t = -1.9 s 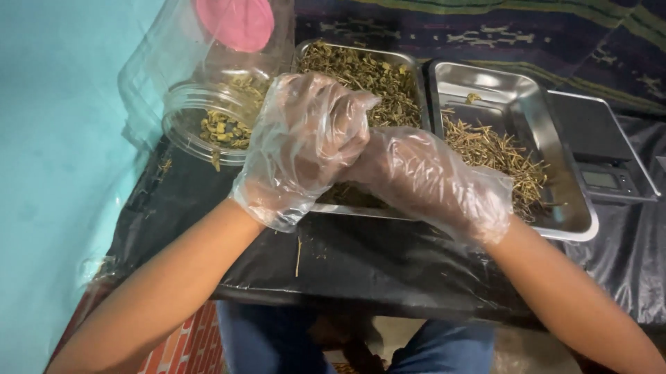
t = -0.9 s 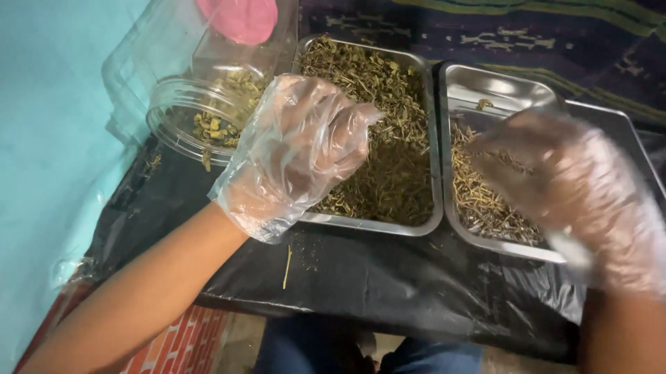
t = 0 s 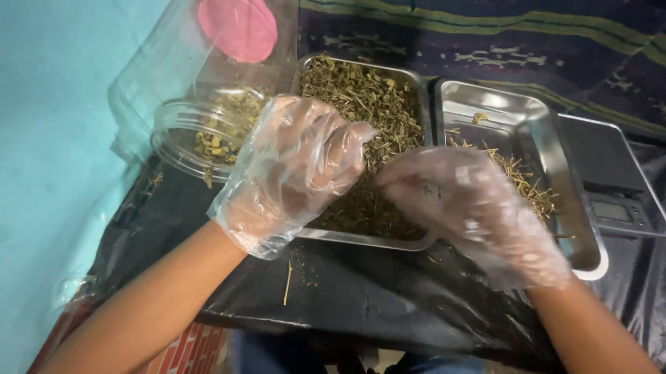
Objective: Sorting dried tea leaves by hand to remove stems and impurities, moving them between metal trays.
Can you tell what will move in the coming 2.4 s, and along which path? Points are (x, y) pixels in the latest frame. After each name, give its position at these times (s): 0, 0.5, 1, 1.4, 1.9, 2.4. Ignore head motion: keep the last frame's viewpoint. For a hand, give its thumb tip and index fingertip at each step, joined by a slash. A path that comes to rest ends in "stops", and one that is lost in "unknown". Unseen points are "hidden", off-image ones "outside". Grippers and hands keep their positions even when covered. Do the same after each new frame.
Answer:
left hand: (363, 134)/(367, 138) (355, 149)/(369, 141) (357, 147)/(372, 140) (357, 146)/(383, 142) (351, 133)/(366, 125) (354, 136)/(365, 120)
right hand: (388, 186)/(377, 183) (421, 202)/(418, 193) (415, 192)/(413, 183) (415, 188)/(414, 182) (389, 188)/(377, 151) (353, 186)/(335, 157)

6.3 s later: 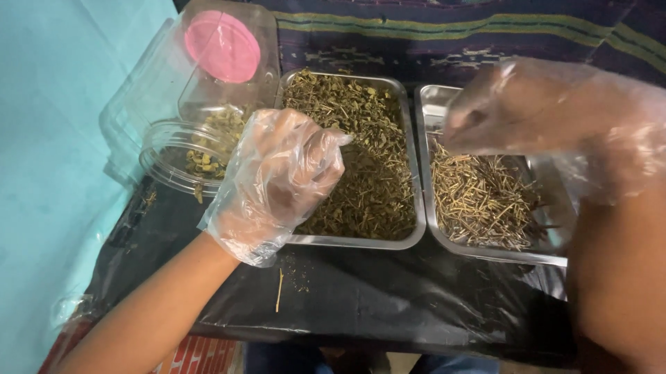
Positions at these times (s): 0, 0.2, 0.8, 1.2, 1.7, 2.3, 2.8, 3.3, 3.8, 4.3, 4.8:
left hand: (320, 149)/(322, 159) (327, 147)/(337, 143) (329, 156)/(333, 151) (324, 144)/(336, 151) (321, 151)/(332, 159) (325, 154)/(332, 151) (332, 152)/(339, 142) (324, 153)/(334, 148) (327, 151)/(334, 154) (328, 151)/(334, 150) (337, 163)/(342, 141)
right hand: (449, 142)/(452, 148) (427, 138)/(430, 134) (371, 158)/(376, 163) (498, 121)/(493, 127) (390, 168)/(397, 163) (414, 110)/(388, 109) (398, 137)/(400, 156) (374, 162)/(399, 179) (360, 156)/(392, 178) (412, 119)/(441, 135) (464, 139)/(462, 141)

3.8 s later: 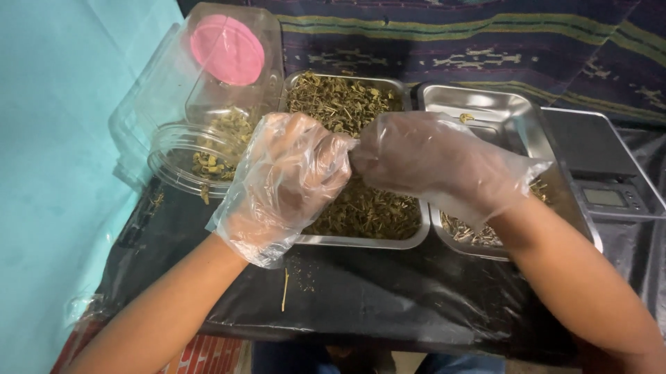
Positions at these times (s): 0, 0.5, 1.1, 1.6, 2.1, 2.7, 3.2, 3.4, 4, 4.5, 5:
left hand: (333, 151)/(339, 155) (334, 151)/(340, 150) (342, 163)/(347, 142) (340, 159)/(352, 145) (319, 175)/(308, 163) (300, 142)/(305, 148) (314, 140)/(301, 158) (308, 134)/(294, 152) (314, 150)/(346, 134) (317, 160)/(338, 151) (340, 137)/(354, 129)
right hand: (366, 157)/(397, 178) (417, 120)/(446, 136) (469, 139)/(467, 142) (465, 162)/(460, 158) (458, 181)/(453, 169) (475, 149)/(469, 150) (379, 161)/(366, 128) (368, 225)/(339, 152) (428, 112)/(413, 115) (384, 189)/(393, 181) (374, 141)/(375, 148)

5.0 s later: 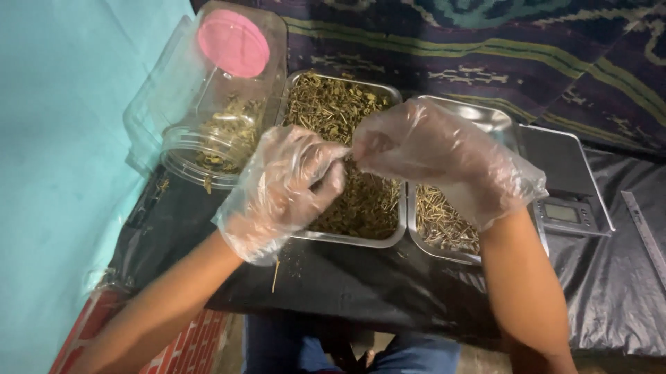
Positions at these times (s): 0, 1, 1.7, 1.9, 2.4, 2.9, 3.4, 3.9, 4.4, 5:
left hand: (331, 157)/(342, 154) (230, 167)/(225, 171) (220, 201)/(208, 186) (214, 199)/(218, 194) (240, 202)/(196, 200) (219, 201)/(219, 204) (227, 185)/(215, 189) (325, 130)/(334, 125) (329, 121)/(333, 120) (341, 138)/(341, 127)
right hand: (360, 158)/(361, 164) (459, 101)/(469, 95) (451, 122)/(452, 115) (457, 123)/(456, 113) (460, 129)/(458, 111) (449, 132)/(448, 114) (451, 119)/(455, 106) (417, 139)/(412, 136) (317, 184)/(325, 170) (347, 137)/(344, 141)

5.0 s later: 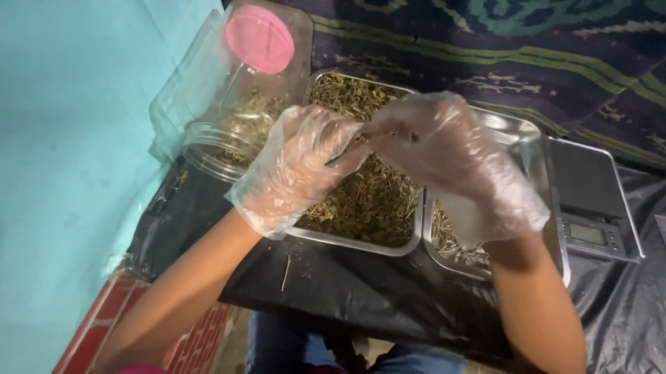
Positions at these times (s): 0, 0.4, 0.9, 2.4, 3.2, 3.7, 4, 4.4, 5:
small dried tea sprig: (365, 136) (373, 148) hidden hidden hidden hidden hidden hidden hidden
left hand: (361, 138)/(362, 127) (350, 152)/(351, 148) (252, 176)/(244, 190) (365, 161)/(362, 147) (244, 186)/(247, 181) (359, 121)/(357, 135) (372, 106)/(393, 123) (377, 109)/(397, 120) (413, 84)/(438, 80)
right hand: (367, 138)/(363, 141) (387, 134)/(389, 146) (430, 119)/(427, 130) (384, 152)/(361, 146) (446, 99)/(441, 108) (363, 196)/(354, 185) (357, 204)/(368, 189) (358, 189)/(368, 181) (356, 180)/(375, 188)

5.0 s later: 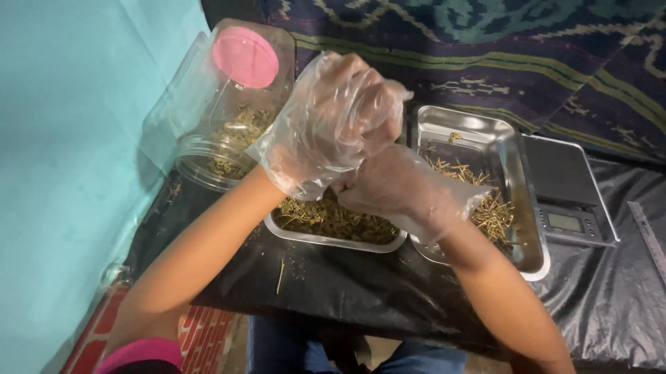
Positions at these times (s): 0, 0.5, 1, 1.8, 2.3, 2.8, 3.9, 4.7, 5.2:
left hand: (383, 90)/(401, 84) (336, 160)/(349, 165) (309, 152)/(316, 164) (318, 181)/(302, 180) (310, 165)/(292, 180) (293, 157)/(271, 172) (327, 177)/(298, 187) (335, 190)/(304, 204) (322, 174)/(344, 154)
right hand: (341, 183)/(359, 189) (366, 188)/(364, 188) (368, 200)/(371, 191) (386, 206)/(384, 188) (385, 182)/(381, 178) (373, 205)/(377, 200) (342, 198)/(337, 191) (385, 190)/(381, 186) (455, 159)/(457, 158)

